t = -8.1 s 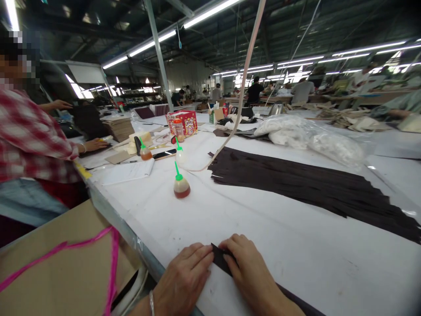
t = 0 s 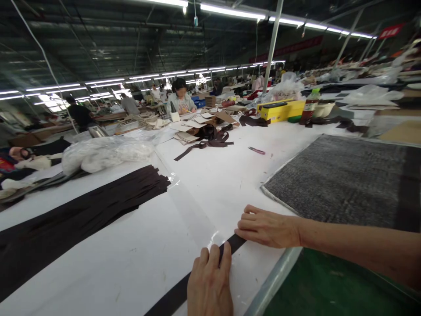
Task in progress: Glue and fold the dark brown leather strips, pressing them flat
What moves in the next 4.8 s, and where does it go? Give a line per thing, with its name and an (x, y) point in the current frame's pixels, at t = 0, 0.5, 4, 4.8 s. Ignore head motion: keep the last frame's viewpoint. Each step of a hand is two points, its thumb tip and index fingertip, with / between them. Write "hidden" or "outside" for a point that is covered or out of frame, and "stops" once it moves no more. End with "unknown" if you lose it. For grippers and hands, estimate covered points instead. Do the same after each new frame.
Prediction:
left hand: (214, 269)/(227, 243) (216, 269)/(225, 241) (234, 236)/(239, 228) (348, 270)/(377, 246)
right hand: (245, 237)/(235, 235) (248, 228)/(229, 223) (405, 276)/(385, 264) (413, 256)/(410, 262)

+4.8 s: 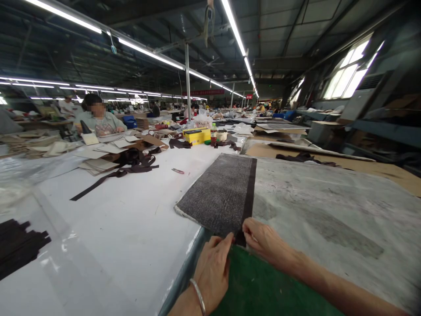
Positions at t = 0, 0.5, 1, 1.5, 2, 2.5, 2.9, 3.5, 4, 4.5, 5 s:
dark brown leather strip: (250, 195) (249, 198) (298, 91) (201, 163) outside hidden hidden hidden hidden hidden hidden
left hand: (222, 262)/(234, 234) (232, 267)/(241, 245) (235, 272)/(241, 244) (132, 253)/(145, 242) unknown
right hand: (249, 231)/(248, 237) (265, 171)/(268, 172) (334, 13)/outside (144, 191)/(136, 184) unknown

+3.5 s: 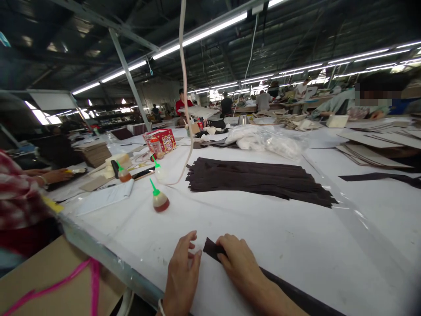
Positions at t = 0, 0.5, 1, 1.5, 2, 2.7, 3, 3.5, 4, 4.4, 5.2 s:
dark brown leather strip: (280, 285) (271, 278) (273, 278) (274, 278) (268, 275) (279, 279) (295, 289) (306, 291) (330, 308) outside outside
left hand: (198, 250)/(198, 234) (204, 267)/(212, 252) (204, 268)/(210, 251) (200, 268)/(208, 248) (199, 266)/(207, 247) (207, 243)/(216, 244) (208, 244)/(217, 245) (207, 248)/(222, 245) (204, 252)/(225, 249) (233, 258)/(250, 257) (233, 273)/(268, 267)
right hand: (224, 254)/(216, 250) (222, 247)/(212, 244) (223, 247)/(212, 246) (221, 249)/(210, 248) (220, 254)/(207, 242) (225, 250)/(216, 241) (231, 250)/(222, 254) (231, 258)/(227, 258) (251, 270)/(247, 272) (260, 271)/(254, 274) (296, 296)/(288, 296)

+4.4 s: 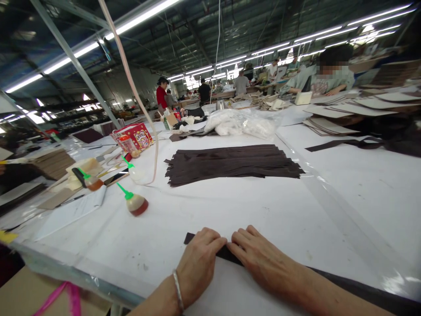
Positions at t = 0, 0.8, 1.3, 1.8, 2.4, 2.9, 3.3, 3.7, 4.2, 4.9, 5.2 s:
dark brown leather strip: (312, 275) (353, 293) (351, 295) (331, 290) (314, 286) (322, 289) (308, 286) (304, 285) (315, 290) (339, 296) (347, 300)
left hand: (213, 247)/(229, 241) (215, 260)/(246, 247) (219, 257)/(249, 253) (232, 261)/(261, 259) (271, 286)/(300, 270) (272, 278)/(314, 273) (324, 300)/(349, 291) (313, 294)/(360, 291) (341, 295)/(389, 304) outside outside
right hand: (240, 252)/(235, 256) (271, 266)/(265, 268) (293, 276)/(285, 278) (318, 286)/(319, 296) (344, 296)/(348, 307) (384, 309)/outside (381, 307)/(379, 315) outside outside outside outside

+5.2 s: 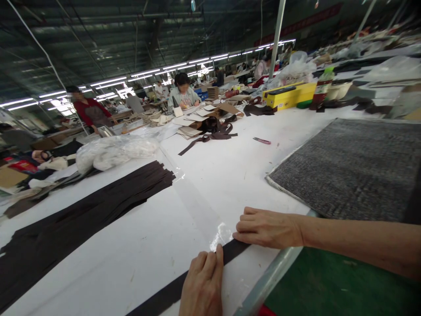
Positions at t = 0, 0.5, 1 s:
dark brown leather strip: (180, 286) (183, 286) (193, 277)
left hand: (207, 273)/(222, 245) (208, 265)/(230, 243) (224, 256)/(241, 236)
right hand: (246, 241)/(237, 240) (256, 237)/(247, 236) (267, 230)/(257, 228)

